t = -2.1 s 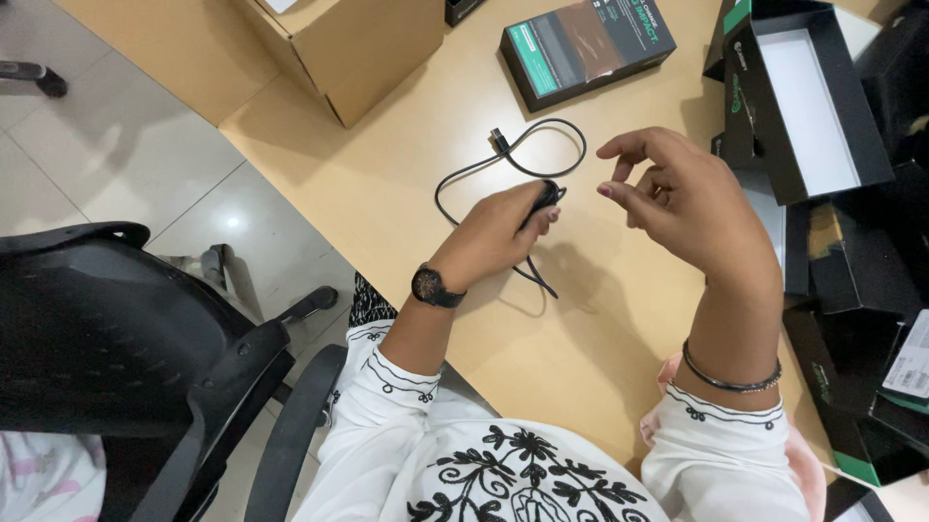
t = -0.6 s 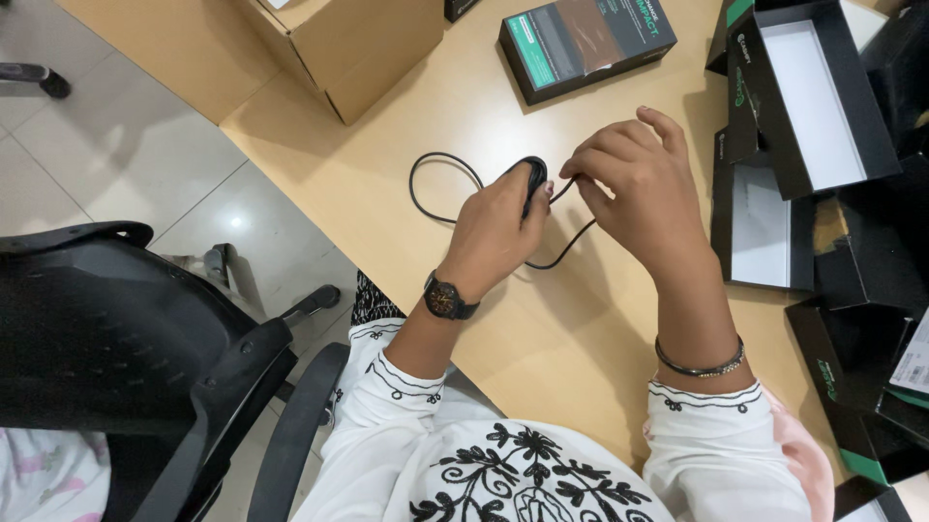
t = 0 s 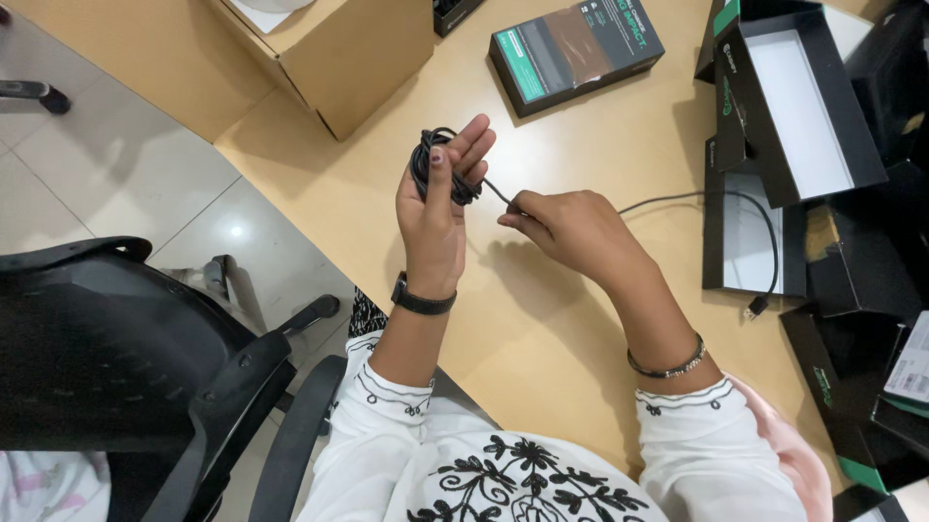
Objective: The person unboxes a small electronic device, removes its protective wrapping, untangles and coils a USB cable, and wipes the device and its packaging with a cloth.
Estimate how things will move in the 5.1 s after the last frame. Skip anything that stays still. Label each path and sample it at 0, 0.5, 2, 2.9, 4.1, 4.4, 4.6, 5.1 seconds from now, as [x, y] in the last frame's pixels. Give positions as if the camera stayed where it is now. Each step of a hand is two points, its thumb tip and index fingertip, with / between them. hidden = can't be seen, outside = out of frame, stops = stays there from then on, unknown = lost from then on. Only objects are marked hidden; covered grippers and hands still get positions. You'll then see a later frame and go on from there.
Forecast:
black USB cable: [447, 168] [567, 257] [543, 124] [548, 147] [574, 159] [573, 161] [570, 160] [563, 155]
left hand: [443, 154]/[466, 155] [569, 237]/[568, 272] [518, 82]/[538, 121] [568, 129]/[555, 164] [569, 139]/[570, 125] [584, 153]/[572, 130] [584, 162]/[572, 130] [569, 156]/[570, 126]
right hand: [516, 216]/[529, 213] [566, 209]/[598, 202] [559, 155]/[554, 159] [559, 164]/[572, 153] [576, 144]/[591, 135] [581, 139]/[593, 137] [580, 142]/[592, 136] [609, 130]/[586, 130]

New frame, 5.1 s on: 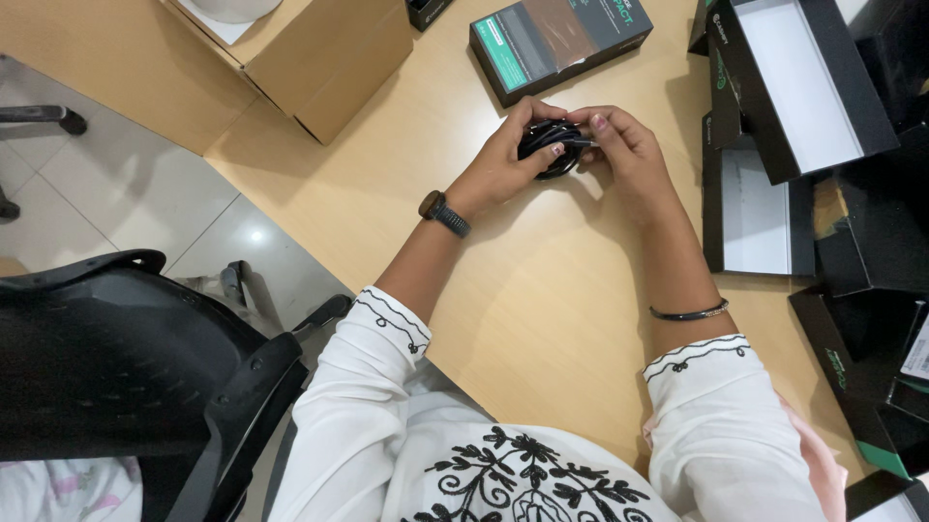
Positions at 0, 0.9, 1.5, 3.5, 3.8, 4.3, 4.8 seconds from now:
shallow black box half with white interior: [560, 41] [560, 41] [560, 41] [560, 41] [560, 41] [567, 14] [581, 66]
pink satin cloth: [816, 464] [816, 464] [816, 464] [816, 464] [816, 464] [727, 414] [646, 264]
left hand: [558, 148]/[557, 117] [556, 156]/[565, 127] [541, 145]/[552, 113] [499, 32]/[495, 34] [505, 31]/[502, 34] [563, 64]/outside [554, 140]/[532, 92]
right hand: [597, 119]/[575, 120] [565, 162]/[568, 144] [561, 153]/[561, 128] outside [562, 121]/[548, 64] [733, 444]/[803, 427] [707, 263]/[729, 243]

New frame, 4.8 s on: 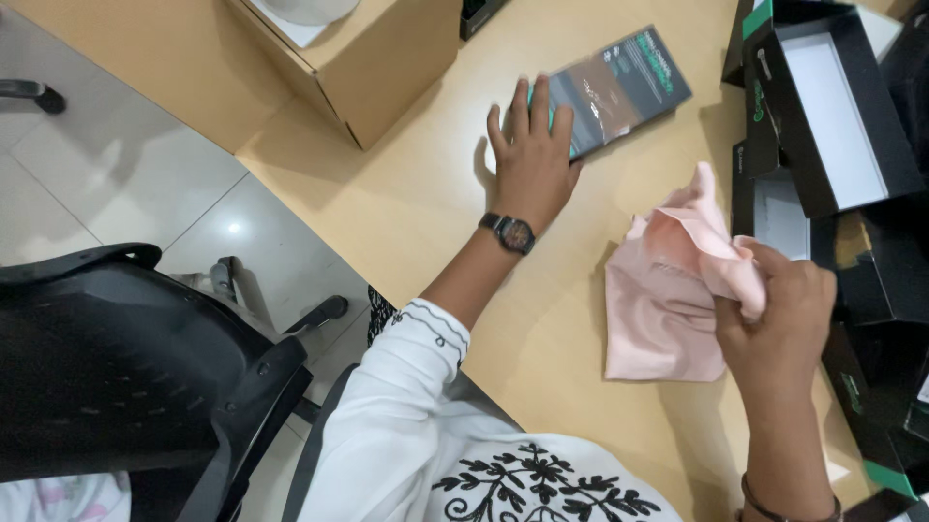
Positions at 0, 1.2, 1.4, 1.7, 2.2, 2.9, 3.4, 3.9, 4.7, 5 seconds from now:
shallow black box half with white interior: [610, 96] [534, 236] [594, 147] [549, 217] [544, 219] [562, 192] [611, 120] [600, 201] [606, 190] [641, 154]
pink satin cloth: [679, 283] [593, 174] [571, 213] [601, 162] [601, 159] [632, 137] [587, 189] [696, 115] [611, 195] [667, 185]
left hand: [578, 162]/[561, 117] [548, 287]/[505, 194] [532, 260]/[504, 186] [555, 276]/[523, 188] [554, 272]/[523, 187] [558, 266]/[529, 179] [549, 263]/[519, 211] [543, 261]/[548, 206] [527, 249]/[548, 202] [574, 194]/[584, 165]
right hand: [725, 283]/[747, 266] [578, 206]/[573, 164] [543, 243]/[534, 211] [588, 174]/[585, 139] [590, 179]/[585, 144] [617, 156]/[626, 123] [542, 236]/[541, 199] [700, 151]/[690, 127] [622, 170]/[606, 164] [628, 174]/[621, 164]

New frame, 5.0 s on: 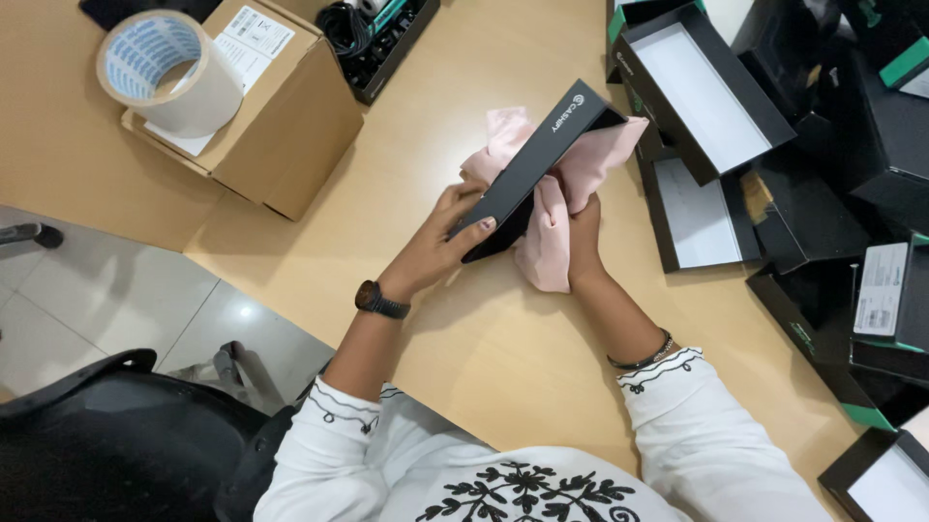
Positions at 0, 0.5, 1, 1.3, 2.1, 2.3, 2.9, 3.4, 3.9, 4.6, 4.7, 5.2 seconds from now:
shallow black box half with white interior: [534, 171] [527, 122] [498, 117] [510, 123] [529, 175] [607, 153] [568, 220] [592, 203] [594, 192] [523, 205] [488, 184] [467, 185]
pink satin cloth: [559, 196] [564, 188] [555, 190] [561, 214] [616, 233] [570, 229] [603, 212] [596, 274] [595, 255] [579, 292] [586, 311] [586, 324]
left hand: [485, 220]/[495, 190] [509, 152]/[513, 140] [484, 149]/[494, 148] [463, 144]/[496, 140] [478, 149]/[546, 151] [529, 174]/[590, 175] [539, 163]/[594, 193] [532, 181]/[591, 237] [547, 175]/[616, 213] [500, 189]/[513, 202] [461, 160]/[477, 173] [447, 151]/[448, 145]
right hand: [539, 188]/[533, 179] [553, 169]/[580, 146] [533, 173]/[567, 147] [543, 201]/[571, 172] [613, 240]/[635, 215] [558, 227]/[574, 175] [575, 229]/[573, 212] [553, 291]/[553, 273] [549, 273]/[549, 248] [584, 314]/[580, 289] [592, 327]/[583, 305] [593, 344]/[579, 316]

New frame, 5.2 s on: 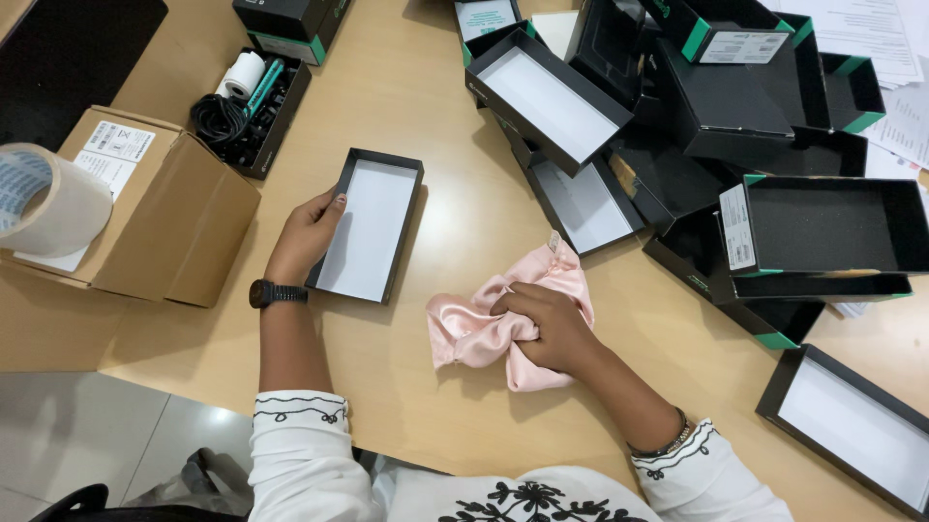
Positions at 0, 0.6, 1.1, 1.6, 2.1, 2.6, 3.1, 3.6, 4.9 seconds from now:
shallow black box half with white interior: [366, 225] [349, 228] [328, 240] stops
pink satin cloth: [508, 319] [507, 315] [503, 315] [531, 311] [527, 310] [493, 318] [458, 450] [479, 284] [518, 343]
black and green 'Be the Change' box half: [717, 28] [717, 28] [717, 28] [717, 28] [760, 18] [687, 44] [501, 267] [474, 249] [477, 252]
left hand: [341, 199]/[345, 192] [325, 205]/[324, 206] [442, 177]/[434, 133] [626, 1]/outside [736, 49]/[730, 18] outside/[597, 11] [447, 187]/[454, 187] [427, 181]/[466, 202] [421, 180]/[472, 212]
right hand: [521, 336]/[499, 314] [513, 332]/[495, 308] [505, 327]/[489, 304] [510, 331]/[490, 302] [509, 325]/[489, 295] [500, 330]/[487, 307] [496, 451]/[470, 413] [466, 316]/[453, 255] [494, 373]/[496, 308]

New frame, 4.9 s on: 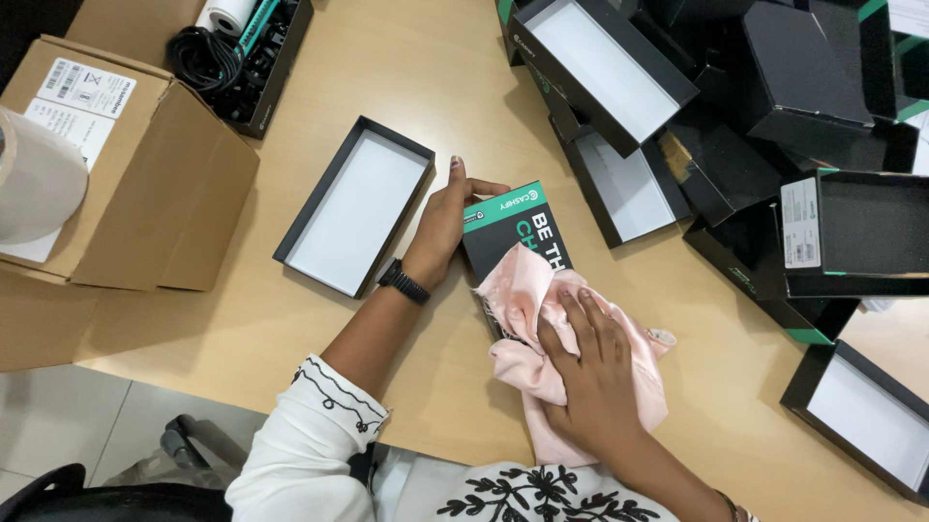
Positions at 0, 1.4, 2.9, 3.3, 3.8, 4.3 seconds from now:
pink satin cloth: [559, 348] [613, 323] [603, 241] [597, 332] [595, 270] [626, 372]
black and green 'Be the Change' box half: [520, 246] [530, 291] [531, 290] [543, 279] [529, 296] [507, 244]
left hand: [458, 158]/[506, 196] [464, 179]/[484, 160] [535, 233]/[569, 256] [536, 233]/[565, 255] [526, 227]/[563, 242] [459, 200]/[524, 214]
right hand: [528, 377]/[538, 310] [593, 322]/[592, 272] [600, 237]/[629, 212] [557, 338]/[576, 310] [580, 275]/[605, 223] [626, 397]/[582, 343]

